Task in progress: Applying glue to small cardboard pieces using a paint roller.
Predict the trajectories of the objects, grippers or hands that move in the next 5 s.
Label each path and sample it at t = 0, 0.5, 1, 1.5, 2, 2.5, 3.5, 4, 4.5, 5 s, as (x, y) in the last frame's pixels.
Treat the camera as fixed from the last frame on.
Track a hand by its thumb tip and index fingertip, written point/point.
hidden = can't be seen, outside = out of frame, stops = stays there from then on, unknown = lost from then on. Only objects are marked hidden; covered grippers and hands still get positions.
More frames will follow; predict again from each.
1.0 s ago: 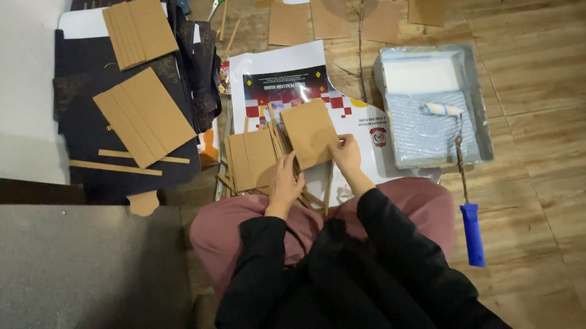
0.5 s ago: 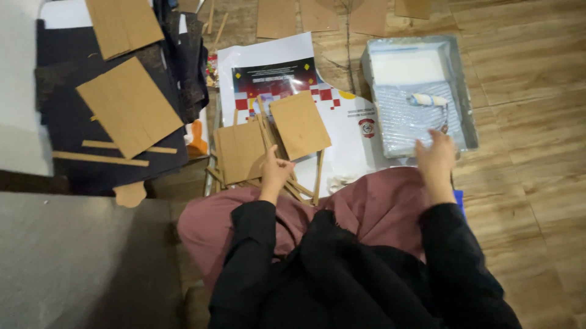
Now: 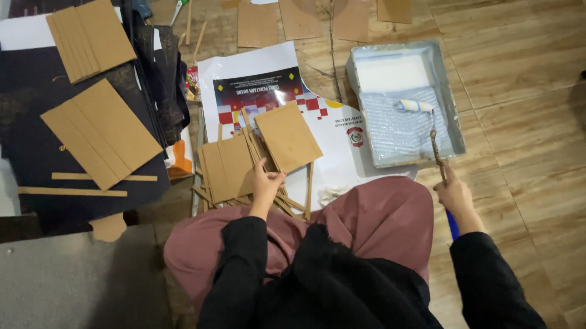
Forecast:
paint roller with blue handle: (438, 155) (420, 123) (423, 132) (459, 175) (450, 146) (337, 173) (312, 150) (311, 162) (309, 166) (289, 145)
right hand: (438, 184)/(441, 164) (432, 154)/(429, 136) (442, 166)/(432, 145) (485, 212)/(471, 184) (445, 167)/(443, 153) (383, 214)/(369, 178) (343, 191)/(330, 163) (350, 202)/(336, 175) (355, 216)/(339, 185) (333, 186)/(319, 159)

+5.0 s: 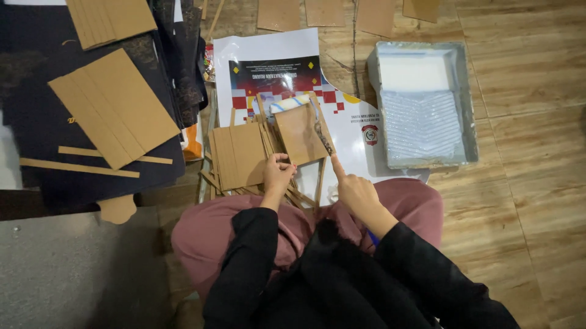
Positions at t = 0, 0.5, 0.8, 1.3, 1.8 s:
paint roller with blue handle: (327, 146) (334, 166) (329, 161) (338, 179) (344, 189)
left hand: (292, 167)/(284, 158) (293, 167)/(289, 166) (288, 165)/(288, 164) (249, 154)/(257, 155) (247, 153)/(257, 152)
right hand: (346, 186)/(334, 157) (357, 209)/(342, 177) (348, 204)/(337, 171) (368, 225)/(350, 191) (370, 240)/(357, 201)

